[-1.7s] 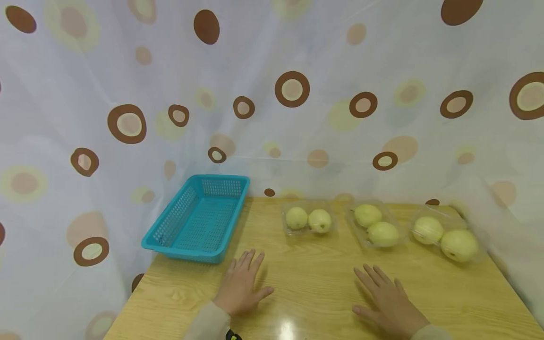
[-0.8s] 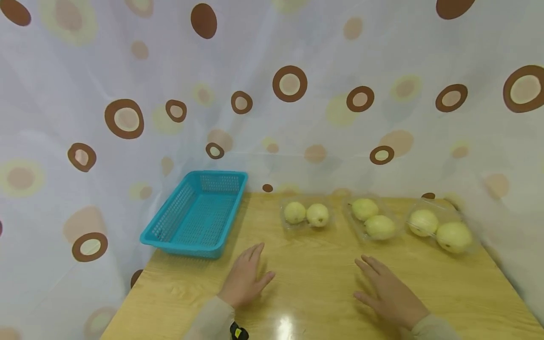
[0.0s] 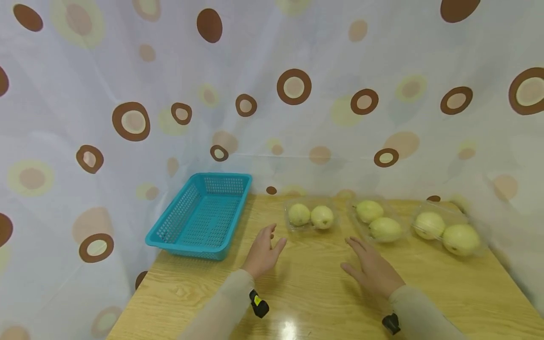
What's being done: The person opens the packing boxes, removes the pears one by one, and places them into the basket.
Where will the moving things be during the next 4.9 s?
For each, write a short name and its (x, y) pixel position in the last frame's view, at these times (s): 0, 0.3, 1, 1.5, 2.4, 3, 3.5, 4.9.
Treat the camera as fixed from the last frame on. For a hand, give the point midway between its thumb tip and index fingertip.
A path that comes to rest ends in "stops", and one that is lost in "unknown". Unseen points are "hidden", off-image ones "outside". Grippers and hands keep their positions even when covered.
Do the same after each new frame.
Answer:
clear plastic clamshell box: (310, 216) (310, 216) (311, 216) (310, 216) (310, 218) (309, 225) (306, 232) (304, 241)
pale yellow pear: (322, 217) (322, 217) (322, 217) (319, 216) (319, 219) (318, 227) (315, 235) (313, 245)
yellow-green pear: (298, 214) (298, 214) (300, 214) (300, 214) (299, 215) (298, 223) (296, 230) (294, 237)
left hand: (287, 227) (295, 220) (303, 212) (312, 216) (310, 218) (308, 225) (305, 234) (298, 240)
right hand: (347, 248) (342, 234) (332, 209) (325, 207) (325, 212) (325, 219) (324, 228) (319, 242)

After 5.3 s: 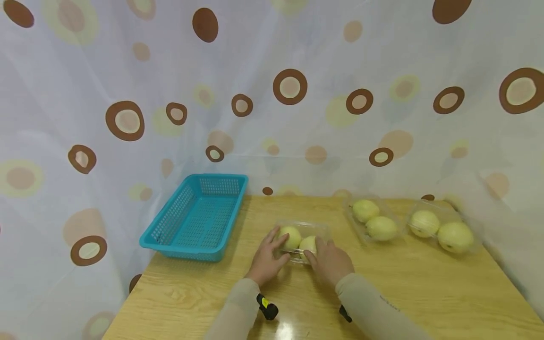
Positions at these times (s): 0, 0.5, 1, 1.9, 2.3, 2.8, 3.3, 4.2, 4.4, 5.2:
left hand: (294, 240) (292, 238) (271, 244) (313, 262) (315, 261) stops
right hand: (316, 243) (318, 243) (335, 246) (333, 257) stops

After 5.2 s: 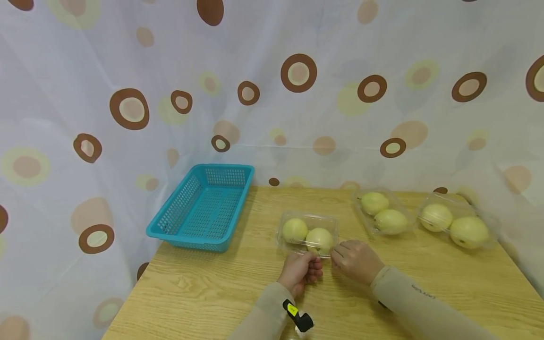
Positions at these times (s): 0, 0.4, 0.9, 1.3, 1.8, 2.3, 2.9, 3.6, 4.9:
left hand: (324, 256) (324, 256) (324, 257) (324, 256) (325, 258) (325, 257) (325, 257) (322, 255) (311, 250)
right hand: (339, 252) (340, 251) (340, 252) (340, 252) (339, 234) (339, 234) (341, 219) (341, 207) (341, 211)

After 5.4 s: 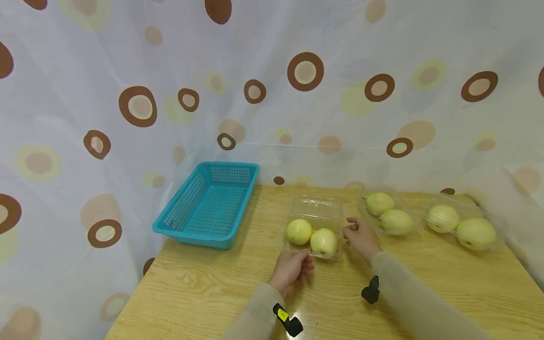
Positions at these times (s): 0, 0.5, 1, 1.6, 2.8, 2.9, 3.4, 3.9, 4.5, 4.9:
pale yellow pear: (324, 242) (324, 242) (324, 242) (326, 241) (328, 243) (328, 243) (327, 242) (328, 238) (328, 228) (314, 218)
left hand: (316, 252) (321, 242) (318, 237) (332, 233) (339, 238) (339, 238) (339, 238) (340, 235) (338, 224) (325, 215)
right hand: (348, 220) (345, 230) stops

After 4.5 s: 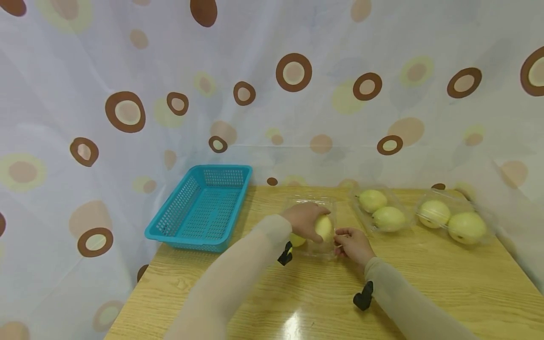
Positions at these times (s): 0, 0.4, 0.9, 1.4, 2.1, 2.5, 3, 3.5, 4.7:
pale yellow pear: (321, 228) (307, 219) (288, 212) (269, 208) (232, 200) (217, 197) (207, 197) (208, 202) (213, 217)
left hand: (331, 223) (318, 215) (299, 210) (281, 203) (246, 193) (228, 190) (218, 191) (218, 194) (220, 211)

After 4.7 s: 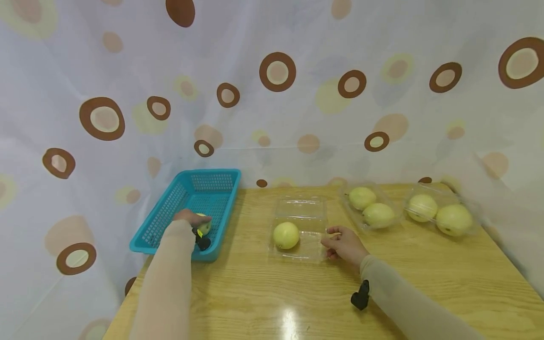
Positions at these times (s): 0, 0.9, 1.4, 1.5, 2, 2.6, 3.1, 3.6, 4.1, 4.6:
yellow-green pear: (286, 235) (286, 235) (286, 235) (286, 235) (286, 235) (290, 235) (292, 235) (296, 237) stops
left hand: (209, 217) (209, 207) (252, 190) (261, 192) (290, 208) (301, 227) (303, 230) stops

